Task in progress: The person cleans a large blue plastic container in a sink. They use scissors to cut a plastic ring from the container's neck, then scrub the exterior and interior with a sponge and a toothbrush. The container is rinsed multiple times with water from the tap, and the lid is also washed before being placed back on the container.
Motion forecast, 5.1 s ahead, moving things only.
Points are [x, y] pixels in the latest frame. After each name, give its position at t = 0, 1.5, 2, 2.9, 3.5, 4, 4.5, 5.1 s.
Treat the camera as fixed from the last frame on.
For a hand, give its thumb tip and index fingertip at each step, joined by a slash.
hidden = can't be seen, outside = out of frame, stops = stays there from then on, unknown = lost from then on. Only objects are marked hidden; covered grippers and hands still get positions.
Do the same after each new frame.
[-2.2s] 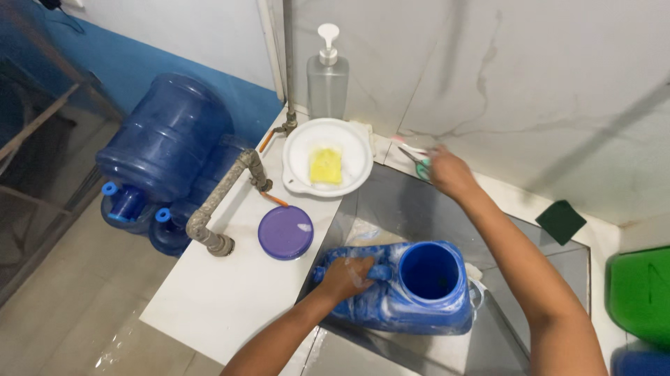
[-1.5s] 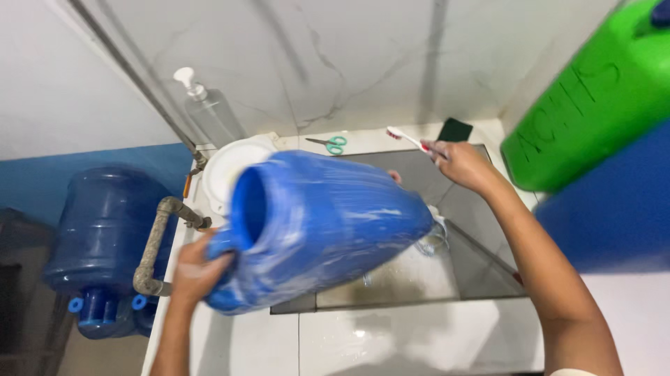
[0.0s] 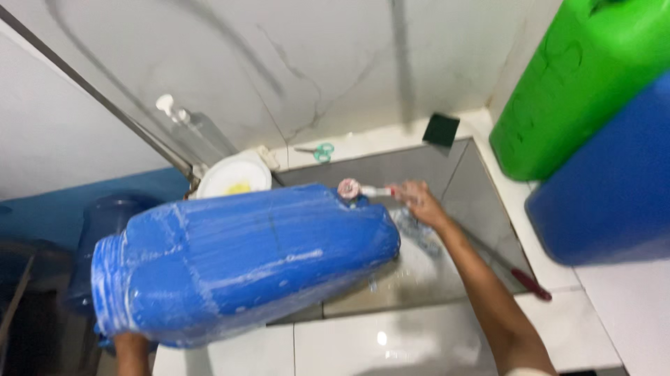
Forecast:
blue plastic jerrycan with wide mouth: [246, 263] [251, 280] [247, 276] [357, 237] [361, 228] [358, 231] [354, 235] [343, 228]
red and white toothbrush: [381, 191] [379, 202] [380, 215] [350, 135] stops
left hand: [150, 287]/[144, 276] [166, 297]/[157, 286] [167, 301]/[157, 290] [343, 233]/[332, 230] [202, 196]/[197, 198] [201, 194]/[193, 200] [347, 233]/[340, 221] [328, 223]/[315, 221]
right hand: [400, 202]/[390, 190] [393, 205]/[387, 200] [401, 219]/[395, 211] [371, 174]/[365, 166] [408, 182]/[393, 163] [409, 188]/[395, 169] [386, 175]/[376, 166] [335, 152]/[334, 157]

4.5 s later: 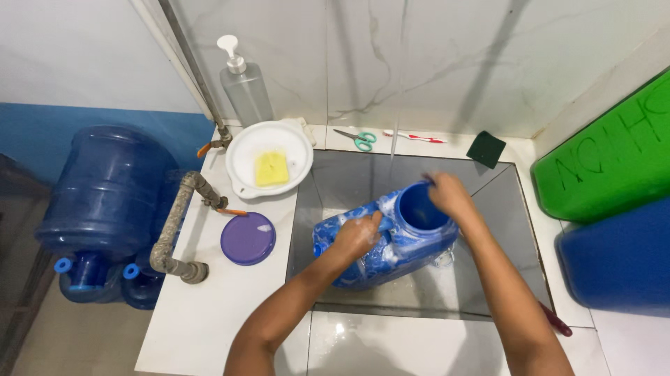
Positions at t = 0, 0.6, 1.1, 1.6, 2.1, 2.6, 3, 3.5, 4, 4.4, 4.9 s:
blue plastic jerrycan with wide mouth: [385, 240] [367, 228] [376, 236] [375, 226] [400, 208] [402, 209] [387, 219] [366, 237] stops
left hand: [379, 236]/[375, 222] [353, 220]/[339, 214] [352, 235]/[341, 219] [354, 226]/[346, 214] [397, 184]/[394, 166] [393, 179]/[389, 164] [386, 197]/[374, 189] [339, 224]/[334, 234] [329, 231]/[329, 244] stops
right hand: [434, 187]/[424, 175] [386, 149]/[383, 154] [381, 149]/[378, 153] [384, 141]/[378, 144] [383, 136]/[379, 142] [381, 143]/[378, 150] [383, 142]/[379, 150] [382, 147]/[378, 156] [377, 162]/[373, 168] [368, 152]/[360, 150] [378, 160]/[375, 168]

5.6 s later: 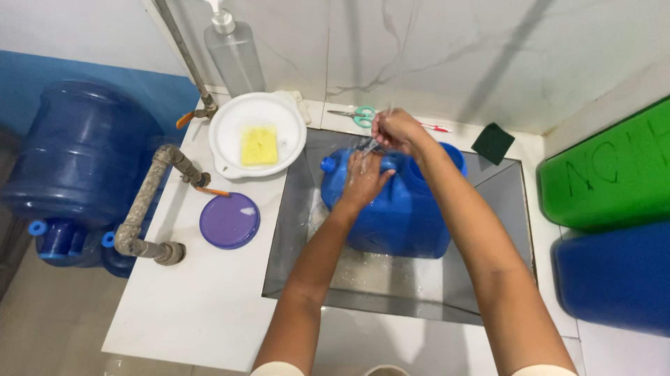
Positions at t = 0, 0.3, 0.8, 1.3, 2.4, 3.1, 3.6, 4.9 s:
blue plastic jerrycan with wide mouth: [393, 204] [403, 211] [418, 217] [390, 213] [353, 233] [388, 214] [388, 241] [310, 207]
left hand: [395, 172]/[383, 151] [413, 197]/[410, 173] [428, 205]/[428, 183] [394, 197]/[390, 178] [322, 218]/[309, 225] [389, 186]/[376, 176] [317, 228]/[322, 221] [209, 288]/[228, 285]
right hand: [380, 127]/[375, 133] [377, 138]/[371, 139] [384, 130]/[380, 139] [375, 127]/[373, 130] [381, 144]/[377, 152] [383, 141]/[380, 145] [375, 212]/[380, 181] [363, 69]/[379, 54]

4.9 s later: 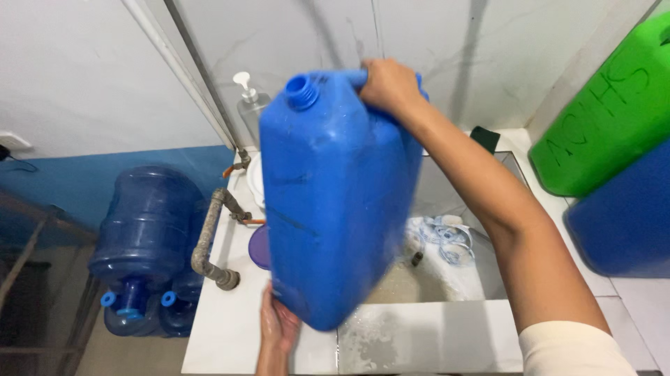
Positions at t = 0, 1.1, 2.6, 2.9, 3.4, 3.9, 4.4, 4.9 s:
blue plastic jerrycan with wide mouth: [337, 198] [321, 203] [433, 176] [450, 161] [417, 225] [394, 215] [404, 197] [400, 207]
left hand: [268, 286]/[283, 284] [226, 282]/[244, 278] [488, 157]/[478, 101] [440, 126]/[429, 82] [407, 225]/[393, 207] [370, 206]/[358, 203] [407, 173]/[394, 150] [395, 193]/[382, 186]
right hand: [355, 87]/[364, 76] [362, 94]/[378, 91] [455, 198]/[453, 187] [485, 195]/[483, 183] [412, 202]/[413, 173] [389, 146]/[394, 152] [386, 135]/[384, 138] [390, 135]/[387, 142]

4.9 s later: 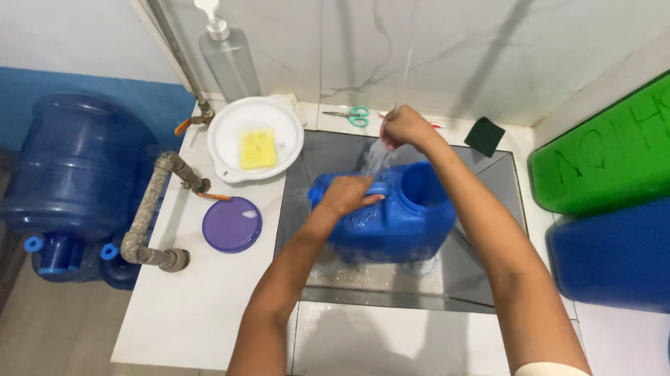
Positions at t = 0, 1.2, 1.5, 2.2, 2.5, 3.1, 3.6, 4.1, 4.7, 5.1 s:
blue plastic jerrycan with wide mouth: [385, 214] [357, 154] [298, 219] [340, 212] [320, 183] [327, 223] [310, 248] [299, 219] [308, 183] [426, 213]
left hand: [382, 198]/[368, 186] [290, 237]/[311, 229] [184, 301]/[222, 296] [244, 285]/[265, 280] [209, 275]/[232, 267] [224, 304]/[247, 296] [202, 336]/[220, 333] [188, 309]/[203, 304] [219, 289]/[244, 277] [251, 244]/[255, 207]
right hand: [387, 127]/[383, 135] [351, 67]/[364, 3] [350, 71]/[362, 47] [368, 80]/[391, 66] [375, 56]/[396, 37] [361, 86]/[385, 73] [345, 117]/[365, 106] [358, 91]/[376, 82] [352, 51]/[375, 38] [485, 193]/[498, 176]

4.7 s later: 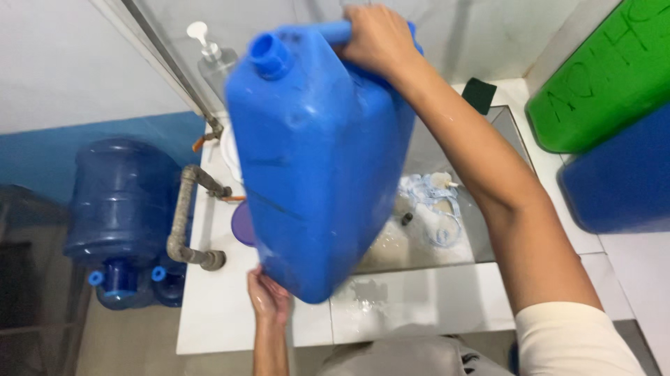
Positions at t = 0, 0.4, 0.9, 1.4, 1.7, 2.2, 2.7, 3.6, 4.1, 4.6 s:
blue plastic jerrycan with wide mouth: [319, 162] [426, 174] [425, 160] [443, 193] [438, 206] [380, 228] [261, 239] [327, 214] [327, 219] [328, 223]
dark green scouring pad: [478, 95] [478, 95] [478, 95] [478, 95] [478, 95] [488, 114] [464, 133] hidden hidden hidden
left hand: [260, 267]/[279, 255] [280, 209]/[279, 184] [510, 127]/[499, 77] [362, 149]/[344, 130] [434, 206]/[424, 189] [343, 236]/[339, 219] [160, 308]/[154, 280] [266, 241]/[264, 239] [256, 245]/[256, 242] [252, 252]/[253, 248]
right hand: [335, 47]/[352, 33] [482, 153]/[492, 137] [482, 174]/[493, 165] [504, 170]/[526, 161] [438, 183]/[459, 158] [469, 147]/[474, 112] [459, 143]/[460, 132] [399, 191]/[378, 199] [398, 173]/[380, 182] [382, 168]/[368, 171]

